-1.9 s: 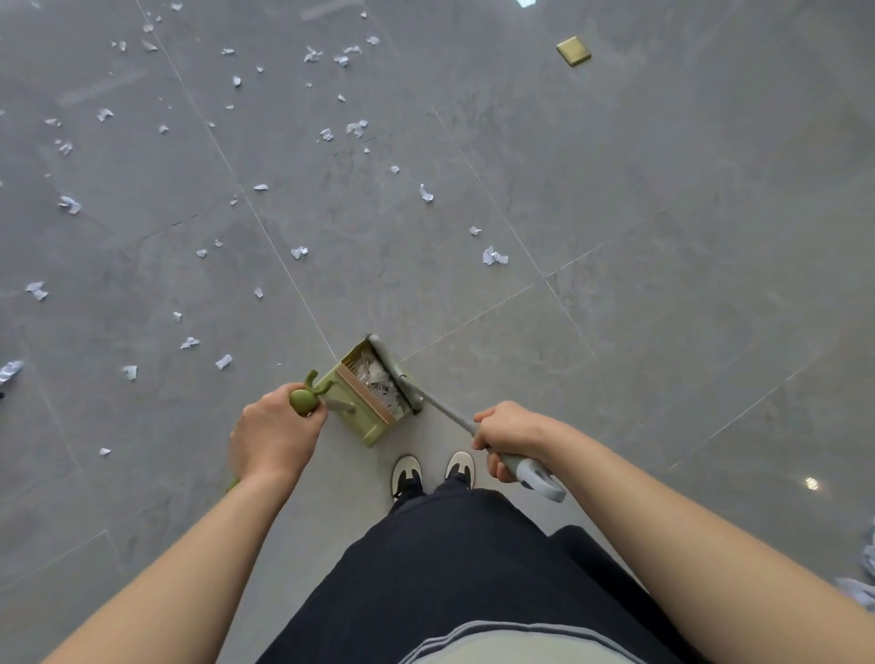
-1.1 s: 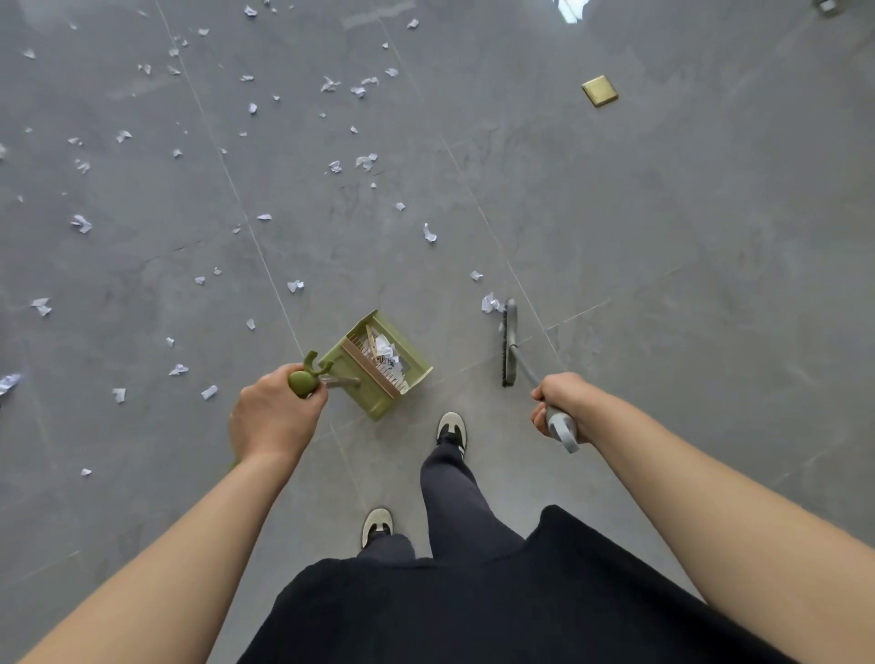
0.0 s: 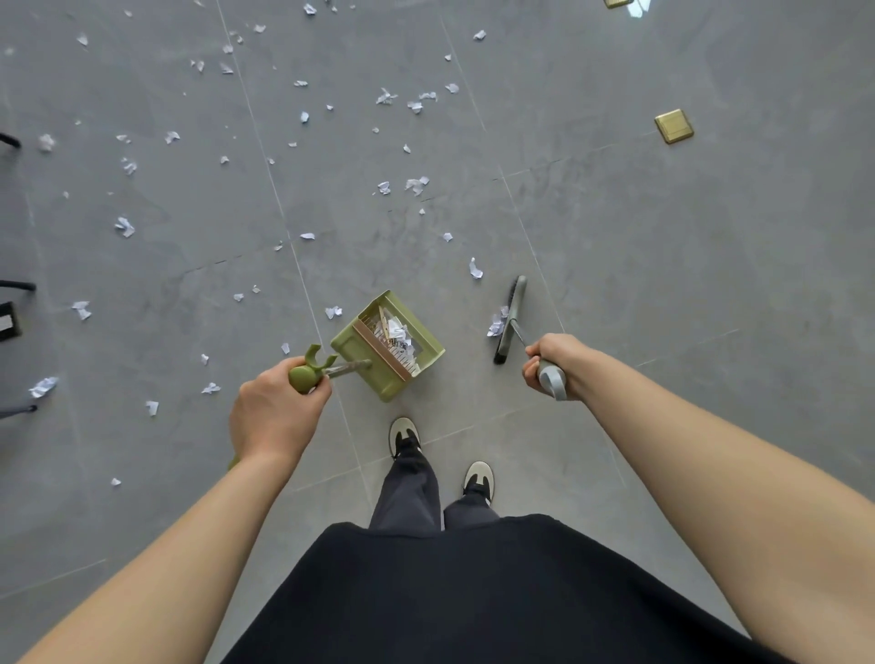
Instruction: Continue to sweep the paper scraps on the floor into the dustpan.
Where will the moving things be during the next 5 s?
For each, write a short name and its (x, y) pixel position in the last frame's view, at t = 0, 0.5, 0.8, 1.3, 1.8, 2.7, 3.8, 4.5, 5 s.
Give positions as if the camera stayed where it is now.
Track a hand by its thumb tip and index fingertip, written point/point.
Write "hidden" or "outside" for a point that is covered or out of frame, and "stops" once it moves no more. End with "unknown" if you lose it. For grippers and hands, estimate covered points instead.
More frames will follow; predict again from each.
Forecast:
green long-handled dustpan: (383, 346) (304, 336) (295, 343) (315, 337) (279, 355) (142, 454) (57, 552) (21, 576) (25, 542)
grey broom: (520, 334) (416, 310) (414, 305) (469, 241) (418, 258) (315, 360) (115, 441) (100, 438) (127, 441)
small cluster of white paper scraps: (496, 324) (420, 321) (353, 323) stops
left hand: (320, 374)/(314, 373) (245, 358)/(240, 361) (238, 363)/(232, 368) (243, 374)/(232, 372) (215, 396)/(205, 399) (76, 497)/(71, 497) outside outside outside
right hand: (535, 361)/(538, 352) (453, 344)/(450, 339) (453, 333)/(450, 329) (484, 266)/(478, 264) (450, 285)/(444, 281) (341, 391)/(334, 385) (168, 450)/(177, 449) (146, 442)/(131, 443) (190, 443)/(178, 445)

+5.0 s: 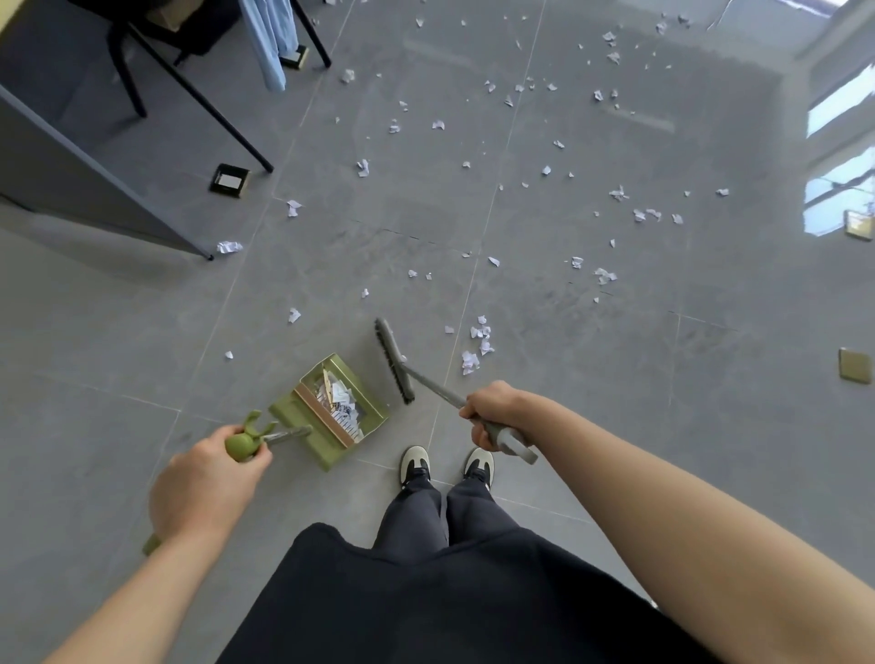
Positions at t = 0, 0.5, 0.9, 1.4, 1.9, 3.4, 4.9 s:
green long-handled dustpan: (324, 413) (367, 394) (458, 365) (511, 349) (495, 346) (459, 348) (473, 261)
grey broom: (428, 383) (487, 373) (579, 331) (626, 331) (561, 360) (531, 349) (564, 233)
small cluster of white paper scraps: (477, 344) (477, 344) (477, 344) (477, 344) (519, 338) (477, 338) (481, 252)
left hand: (263, 446)/(247, 443) (314, 425)/(300, 422) (415, 389)/(399, 387) (468, 364)/(452, 361) (454, 358)/(440, 353) (417, 366)/(403, 368) (435, 283)/(420, 288)
right hand: (471, 417)/(470, 415) (526, 411)/(527, 413) (614, 359)/(615, 359) (647, 366)/(647, 364) (612, 397)/(598, 408) (580, 373)/(581, 378) (593, 259)/(596, 253)

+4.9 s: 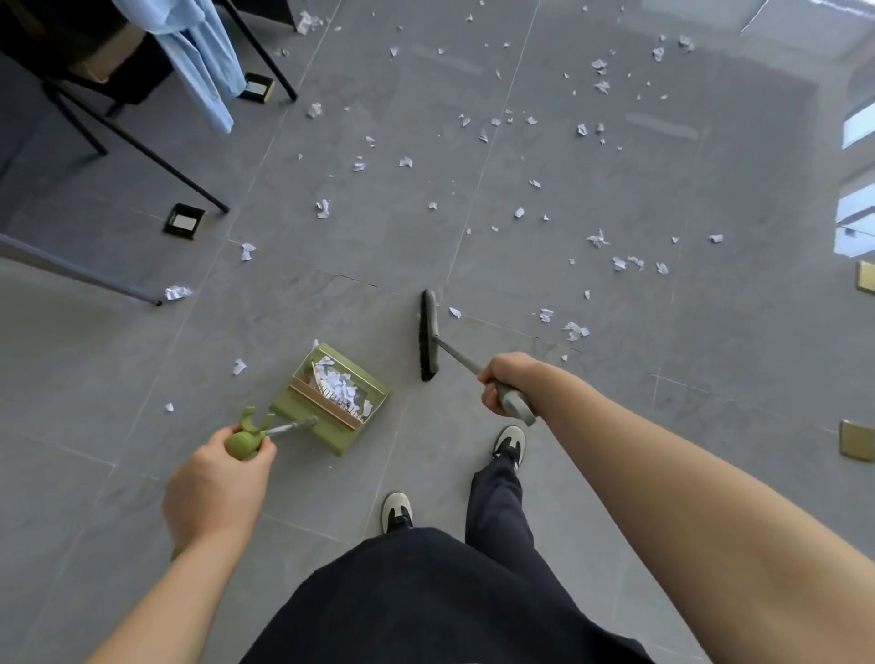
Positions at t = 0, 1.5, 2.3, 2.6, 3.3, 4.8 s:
green long-handled dustpan: (327, 400) (570, 238) (602, 149) (661, 135) (697, 124) (755, 77)
grey broom: (454, 353) (703, 299) (762, 185) (824, 178) (800, 156) outside
pile of white paper scraps: (576, 330) (581, 314) (550, 251) stops
left hand: (264, 439)/(249, 441) (524, 242)/(507, 237) (562, 142)/(547, 143) (619, 129)/(600, 127) (663, 116)/(643, 114) (723, 67)/(704, 63)
right hand: (486, 385)/(488, 381) (706, 325)/(715, 312) (764, 219)/(769, 208) (824, 211)/(831, 197) (816, 191)/(815, 186) outside

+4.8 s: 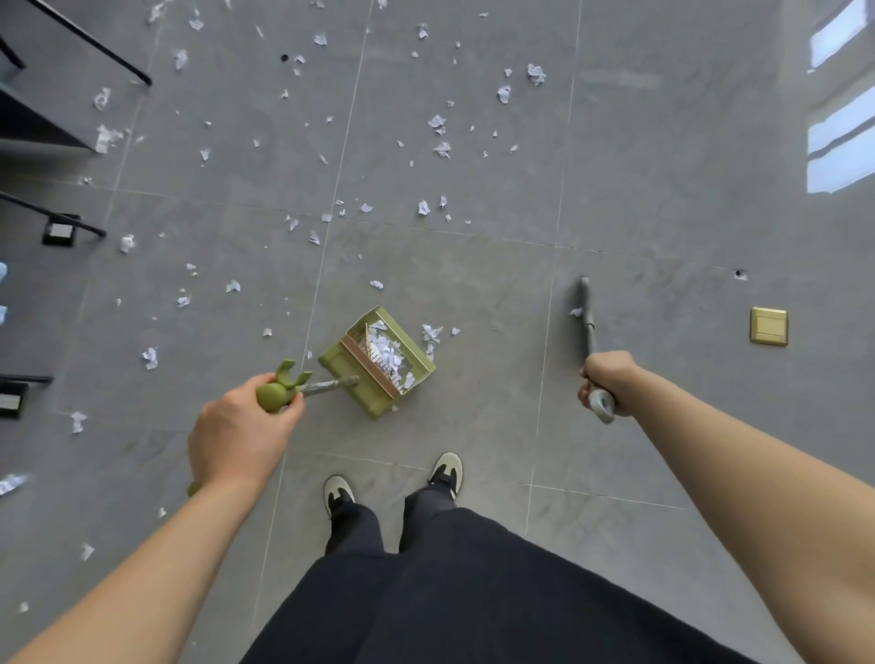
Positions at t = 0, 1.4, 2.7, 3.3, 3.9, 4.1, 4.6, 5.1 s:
green long-handled dustpan: (373, 364) (62, 501) (92, 508) (73, 510) (50, 502) (33, 495) outside outside
grey broom: (589, 338) (223, 457) (278, 502) (168, 519) (112, 511) (102, 490) (122, 484) (130, 453)
pile of white paper scraps: (431, 337) (168, 454) (166, 486) (104, 497) (82, 486) (61, 469) outside outside
left hand: (297, 393)/(282, 382) outside (20, 514)/(25, 500) (15, 513)/(21, 503) outside outside outside outside
right hand: (592, 377)/(592, 367) (264, 507)/(266, 505) (300, 568)/(295, 573) (199, 584)/(203, 583) (161, 563)/(158, 565) (153, 539)/(153, 540) (172, 526)/(182, 515) (182, 475)/(198, 481)

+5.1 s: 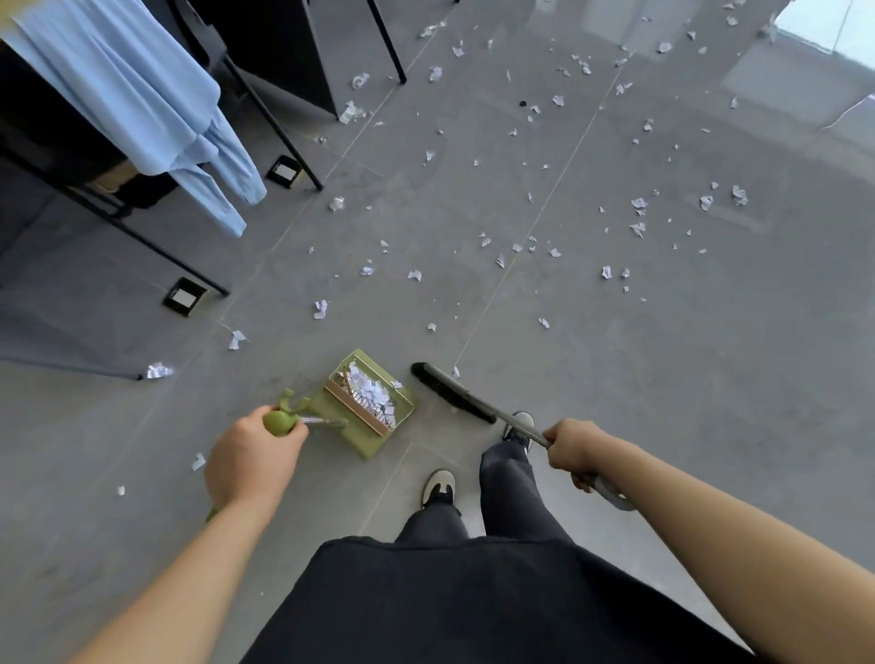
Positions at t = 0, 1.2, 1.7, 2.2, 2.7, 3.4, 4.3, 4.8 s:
green long-handled dustpan: (357, 405) (423, 283) (387, 261) (421, 226) (486, 211) (546, 183) (540, 137) (584, 120)
grey broom: (492, 411) (494, 258) (489, 232) (556, 239) (586, 259) (643, 187) (655, 160) (671, 186)
pile of white paper scraps: (369, 393) (429, 271) (396, 251) (430, 220) (496, 209) (552, 178) (547, 136) (592, 124)
pile of white paper scraps: hidden (523, 192) (523, 192) (523, 192) (523, 192) (628, 167) (638, 144) (612, 277)
left hand: (297, 421)/(283, 437) (367, 311)/(357, 326) (338, 280)/(330, 288) (371, 235)/(361, 241) (436, 214)/(426, 214) (507, 196)/(491, 193) (502, 135)/(489, 133) (544, 114)/(533, 110)
right hand: (564, 451)/(554, 459) (558, 279)/(548, 289) (528, 253)/(523, 252) (595, 269)/(590, 271) (660, 298)/(639, 295) (722, 204)/(698, 217) (700, 189)/(702, 182) (744, 214)/(725, 224)

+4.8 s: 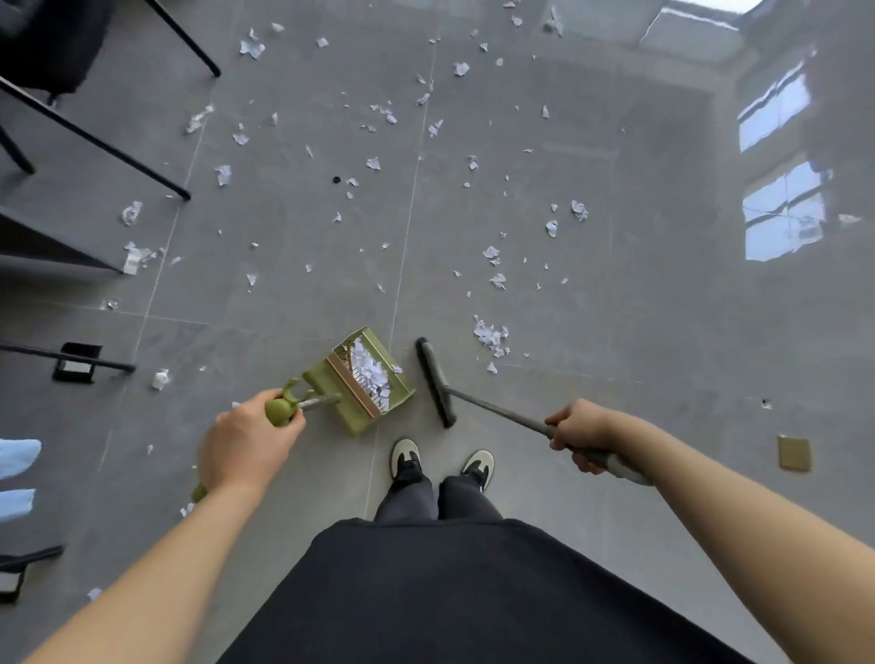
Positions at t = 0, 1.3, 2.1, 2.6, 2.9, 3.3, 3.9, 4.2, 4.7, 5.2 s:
green long-handled dustpan: (355, 383) (487, 281) (474, 232) (553, 183) (569, 176) (556, 202) (499, 287) (483, 311) (486, 312) (492, 310)
grey broom: (485, 405) (637, 315) (622, 251) (687, 186) (687, 161) (673, 160) (591, 251) (593, 255) (617, 283) (578, 269)
pile of white paper scraps: (369, 372) (498, 273) (486, 226) (560, 177) (576, 169) (563, 193) (507, 278) (492, 301) (494, 302) (501, 301)
pile of white paper scraps: (491, 337) (491, 337) (491, 337) (491, 337) (491, 337) (491, 337) (559, 242) (536, 259) (534, 261) (527, 254)
left hand: (298, 412)/(285, 401) (436, 299)/(421, 294) (433, 236)/(423, 231) (509, 195)/(493, 192) (530, 194)/(513, 191) (515, 224)/(499, 220) (458, 308)/(440, 303) (440, 332)/(425, 326) (440, 340)/(425, 339) (445, 334)/(432, 337)
right hand: (564, 447)/(552, 439) (665, 353)/(662, 356) (647, 285)/(640, 282) (701, 212)/(698, 212) (699, 188)/(697, 193) (700, 196)/(702, 200) (647, 297)/(637, 297) (661, 302)/(647, 300) (652, 328)/(650, 336) (616, 313)/(608, 310)

